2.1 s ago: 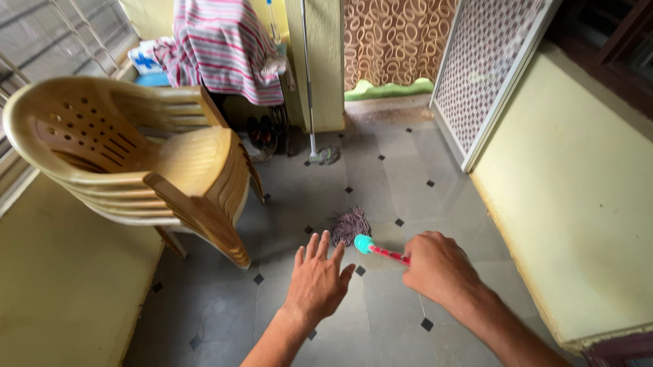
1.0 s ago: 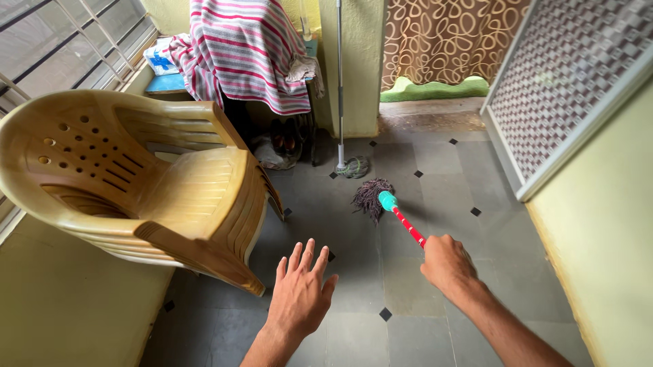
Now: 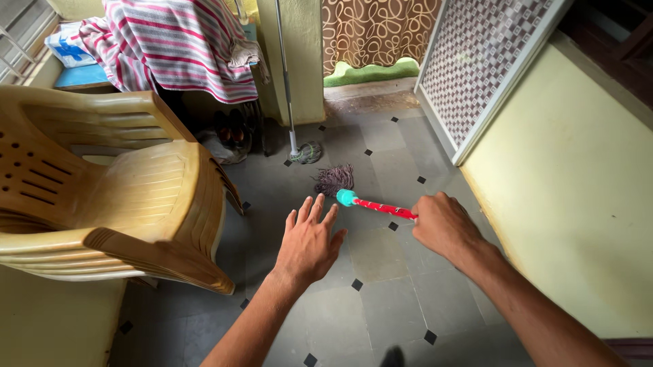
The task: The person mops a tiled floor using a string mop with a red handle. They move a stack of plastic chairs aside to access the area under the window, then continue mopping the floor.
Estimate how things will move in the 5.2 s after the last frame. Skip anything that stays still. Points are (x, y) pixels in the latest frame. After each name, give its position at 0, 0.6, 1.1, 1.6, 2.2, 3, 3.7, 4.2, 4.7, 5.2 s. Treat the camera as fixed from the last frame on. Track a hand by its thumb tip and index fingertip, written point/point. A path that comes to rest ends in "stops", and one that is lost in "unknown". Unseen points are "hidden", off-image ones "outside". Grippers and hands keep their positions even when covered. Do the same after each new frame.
string mop with red handle: (348, 198) (388, 268) outside (480, 353) (389, 227) (382, 223) outside outside (468, 317) (397, 235)
left hand: (342, 233)/(332, 206) (351, 292)/(334, 260) (460, 348)/(433, 309) (436, 366)/(414, 328) (374, 309)/(359, 285) (369, 289)/(356, 259) outside outside outside outside/(377, 344)
right hand: (425, 224)/(420, 223) (473, 289)/(477, 293) outside outside (439, 292)/(443, 284) (468, 286)/(468, 284) outside outside (551, 362)/(546, 357) (457, 309)/(454, 304)

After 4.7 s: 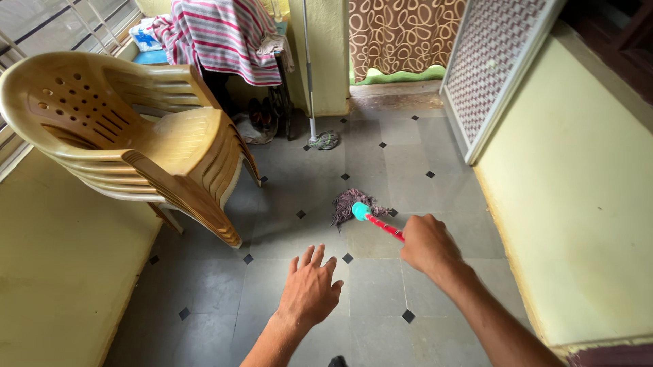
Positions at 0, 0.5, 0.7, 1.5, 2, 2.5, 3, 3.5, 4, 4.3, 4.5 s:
string mop with red handle: (361, 211) (343, 171) (342, 167) outside outside outside outside outside (441, 309) (390, 249) (374, 218)
left hand: (338, 284)/(331, 260) (311, 256)/(305, 238) (310, 240)/(305, 215) outside/(376, 344) outside outside outside outside outside/(438, 329) (402, 301)/(392, 270) (368, 263)/(374, 250)
right hand: (415, 248)/(415, 246) (379, 230)/(378, 227) (378, 237)/(379, 235) outside outside outside outside outside outside/(412, 348) (351, 282)/(360, 271) (346, 238)/(352, 229)

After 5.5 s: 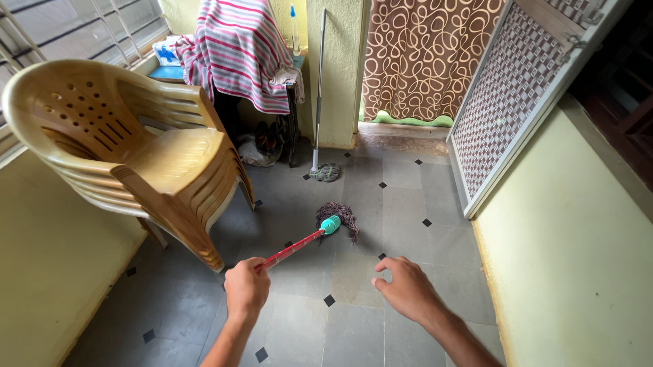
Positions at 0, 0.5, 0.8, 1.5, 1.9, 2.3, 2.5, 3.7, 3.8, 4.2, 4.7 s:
string mop with red handle: (330, 225) (349, 332) outside (377, 312) (372, 243) (366, 204) (371, 211) outside outside outside (443, 307)
left hand: (263, 266)/(264, 263) outside outside outside (340, 298)/(337, 295) (343, 272)/(345, 268) (341, 289)/(343, 285) outside outside outside (491, 357)/(493, 359)
right hand: (376, 281)/(380, 272) outside/(424, 350) outside outside (465, 314)/(465, 289) (446, 277)/(449, 257) (442, 278)/(443, 258) outside outside outside (482, 355)/(480, 349)

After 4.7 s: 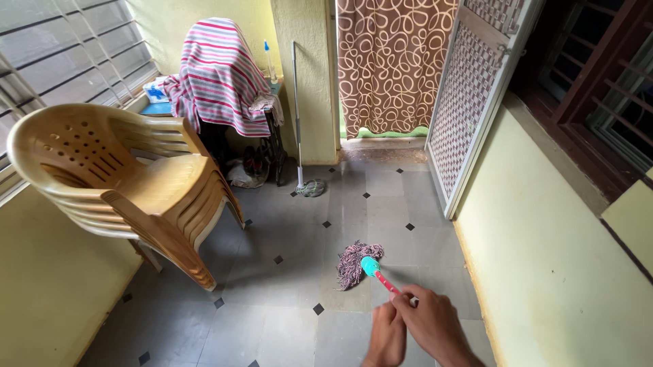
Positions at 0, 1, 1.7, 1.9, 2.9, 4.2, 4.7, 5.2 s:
string mop with red handle: (370, 267) (347, 202) (350, 178) (346, 185) (319, 237) (355, 171) (359, 182) (354, 256)
left hand: (406, 302)/(414, 306) (315, 242)/(307, 218) (314, 208)/(307, 187) (309, 209)/(304, 188) (302, 240)/(300, 216) (326, 195)/(321, 173) (324, 202)/(321, 180) (311, 263)/(315, 230)
right hand: (397, 299)/(401, 298) (388, 251)/(391, 249) (382, 208)/(385, 208) (388, 199)/(393, 201) (363, 231)/(370, 232) (380, 204)/(380, 204) (401, 200)/(402, 202) (419, 266)/(417, 269)

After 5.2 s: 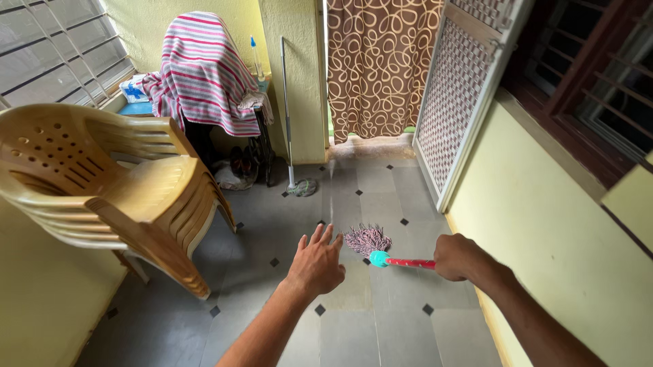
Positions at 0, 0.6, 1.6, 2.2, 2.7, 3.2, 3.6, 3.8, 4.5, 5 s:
string mop with red handle: (380, 259) (415, 340) (414, 234) (420, 257) (445, 343) outside outside outside (435, 251) (424, 220)
left hand: (338, 269)/(338, 234) (375, 319)/(373, 277) (389, 267)/(379, 236) (384, 296)/(371, 261) outside/(396, 329) outside/(449, 366) outside outside (432, 319)/(416, 285) (418, 271)/(400, 254)
right hand: (450, 268)/(447, 270) outside (450, 235)/(457, 231) (487, 292)/(486, 292) outside outside outside outside (493, 318)/(492, 316) (490, 263)/(482, 260)

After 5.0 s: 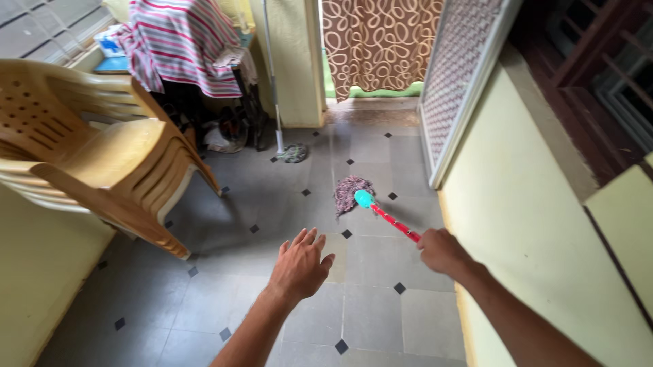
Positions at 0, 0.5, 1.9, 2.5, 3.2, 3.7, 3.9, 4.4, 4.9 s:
string mop with red handle: (365, 200) (419, 251) (492, 301) (422, 207) (409, 158) (418, 123) (416, 122) (427, 151) (441, 216)
left hand: (330, 257)/(320, 237) (396, 281)/(381, 260) (458, 338)/(439, 307) (375, 245)/(363, 228) (363, 186)/(354, 174) (374, 141)/(363, 132) (379, 134)/(368, 127) (398, 151)/(388, 141) (385, 219)/(374, 207)
right hand: (427, 249)/(421, 246) (548, 309)/(538, 307) (568, 363)/(571, 357) (485, 261)/(487, 260) (447, 208)/(452, 206) (460, 164)/(463, 163) (469, 159)/(470, 161) (510, 190)/(501, 185) (555, 245)/(553, 255)

